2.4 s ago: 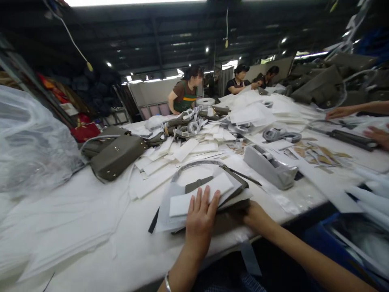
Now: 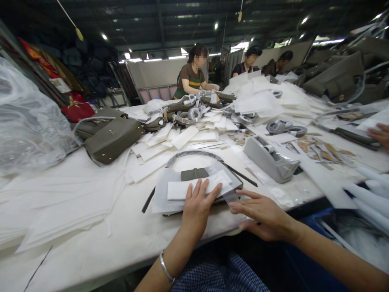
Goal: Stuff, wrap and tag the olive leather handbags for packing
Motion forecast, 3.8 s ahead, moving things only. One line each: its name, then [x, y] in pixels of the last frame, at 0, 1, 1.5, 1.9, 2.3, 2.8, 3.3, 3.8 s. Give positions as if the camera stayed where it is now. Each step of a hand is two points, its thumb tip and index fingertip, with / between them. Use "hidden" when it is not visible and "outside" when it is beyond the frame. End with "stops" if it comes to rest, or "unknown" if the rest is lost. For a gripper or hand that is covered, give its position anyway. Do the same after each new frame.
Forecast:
translucent paper strip: [230, 193] [222, 181] [221, 175] [223, 180] [225, 185] stops
piece of clear tape: hidden hidden hidden hidden [238, 214] [238, 214] [238, 216] [241, 225]
left hand: [206, 199]/[219, 184] [224, 199]/[220, 184] stops
right hand: [241, 217]/[230, 203] [231, 194]/[220, 183] [224, 185]/[215, 175] unknown

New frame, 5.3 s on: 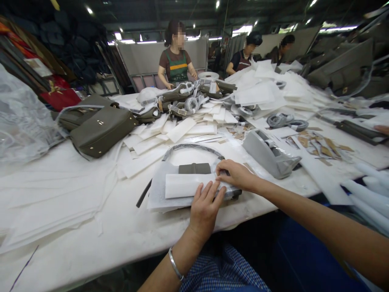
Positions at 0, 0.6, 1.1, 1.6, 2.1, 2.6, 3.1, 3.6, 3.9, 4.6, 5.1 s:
piece of clear tape: hidden hidden [280, 146] [311, 162] [312, 183] [241, 187] [218, 179] [217, 176] hidden hidden hidden
left hand: [220, 197]/[225, 188] [215, 196]/[223, 186] [212, 196]/[223, 185] [211, 197]/[223, 185] [212, 197]/[224, 185] [216, 196]/[224, 186] [217, 194]/[221, 185] [217, 194]/[222, 187] [216, 195]/[221, 187] [216, 197]/[223, 187] [188, 201]/[197, 185]
right hand: [217, 178]/[219, 176] [286, 145]/[284, 147] [275, 141]/[279, 147] [316, 162]/[314, 168] [316, 182]/[311, 180] [244, 188]/[246, 189] [221, 179]/[224, 181] [216, 178]/[216, 169] [211, 162]/[210, 159] [213, 170]/[207, 163] [232, 194]/[217, 180]

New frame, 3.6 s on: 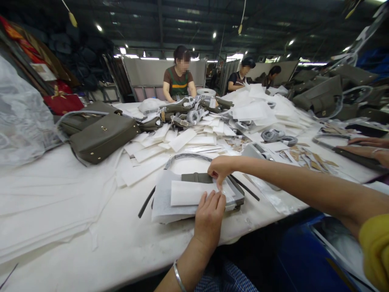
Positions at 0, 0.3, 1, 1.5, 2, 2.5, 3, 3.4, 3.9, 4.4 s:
olive handbag with white foam wrap: [198, 192] [198, 193] [199, 194] [198, 190] [202, 190] [193, 178] [192, 179] [190, 176] [194, 168] [199, 175]
translucent paper strip: [227, 190] [226, 189] [228, 191] [224, 186] [228, 187] [212, 169] [213, 168] [211, 167] [207, 156] [221, 167]
translucent paper strip: hidden hidden hidden hidden [271, 194] [271, 194] [256, 180] [240, 193] [210, 221] [209, 221]
left hand: [220, 204]/[225, 197] [219, 205]/[225, 197] [219, 207]/[226, 197] [192, 211]/[202, 194] [183, 211]/[192, 198] [174, 208]/[177, 190] [172, 206]/[175, 189] [172, 205]/[173, 187] [174, 198]/[171, 181] [182, 202]/[192, 185]
right hand: [218, 188]/[218, 179] [213, 172]/[212, 169] [215, 180]/[210, 172] [234, 205]/[220, 189] [228, 221]/[224, 212] [234, 201]/[227, 193] [260, 181]/[258, 184] [243, 207]/[238, 203] [201, 211]/[197, 192] [215, 225]/[211, 208]

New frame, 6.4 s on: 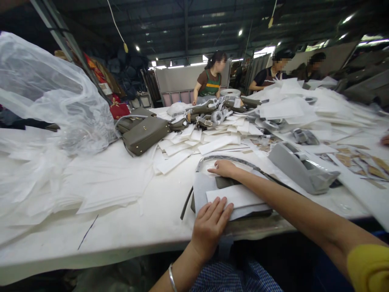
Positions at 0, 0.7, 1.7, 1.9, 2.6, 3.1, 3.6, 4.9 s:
olive handbag with white foam wrap: [232, 197] [233, 196] [238, 196] stops
translucent paper strip: [216, 191] [208, 166] [221, 208] [222, 212] [224, 213] [223, 203] [219, 195] [218, 194]
left hand: [224, 216]/[233, 205] [225, 216]/[232, 206] [223, 221]/[219, 207] [218, 217]/[219, 204] [229, 230]/[222, 205] [224, 222]/[223, 206] [220, 218]/[226, 207] [216, 217]/[224, 208]
right hand: [208, 169]/[214, 167] [201, 154]/[205, 155] [232, 211]/[221, 211] [232, 220]/[221, 220] [234, 213]/[222, 205] [233, 216]/[223, 207] [245, 249]/[232, 243] [231, 218]/[224, 211]

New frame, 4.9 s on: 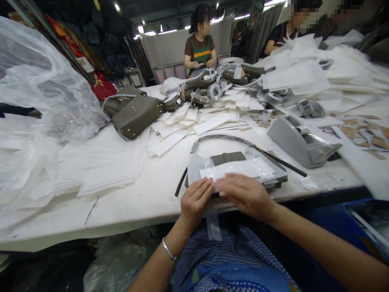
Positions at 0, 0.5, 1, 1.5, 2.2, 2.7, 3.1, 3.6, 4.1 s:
olive handbag with white foam wrap: [233, 171] [226, 173] [231, 174] stops
piece of clear tape: [213, 227] [213, 227] [213, 234] [213, 241] [221, 205] [211, 184] [216, 179] hidden hidden
right hand: [223, 194]/[215, 188] [210, 160]/[206, 162] [221, 221]/[209, 219] [216, 228]/[207, 228] [230, 195]/[216, 196] [209, 178]/[211, 178] [211, 168]/[210, 165] [315, 127]/[317, 133] [337, 112]/[334, 122]

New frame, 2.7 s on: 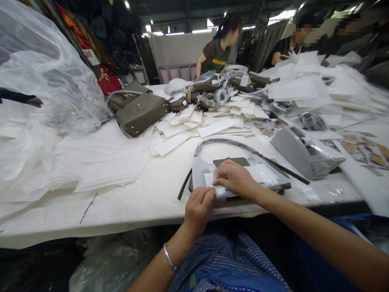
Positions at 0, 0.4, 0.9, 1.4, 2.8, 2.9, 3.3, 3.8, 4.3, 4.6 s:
piece of clear tape: hidden hidden hidden [324, 146] [229, 190] [221, 186] [213, 180] [214, 177] hidden hidden
left hand: [213, 196]/[217, 194] [215, 197]/[221, 186] [213, 196]/[221, 186] [213, 196]/[220, 186] [214, 196]/[220, 187] [214, 196]/[219, 187] [213, 196]/[217, 187] [215, 197]/[220, 191] [213, 196]/[220, 193] [214, 198]/[222, 195]
right hand: [214, 182]/[216, 182] [216, 172]/[215, 168] [320, 139]/[321, 145] [343, 127]/[339, 136] [238, 196]/[239, 197] [228, 189]/[230, 189] [217, 181]/[217, 181] [212, 176]/[213, 167] [210, 175]/[205, 159] [205, 165]/[207, 163]

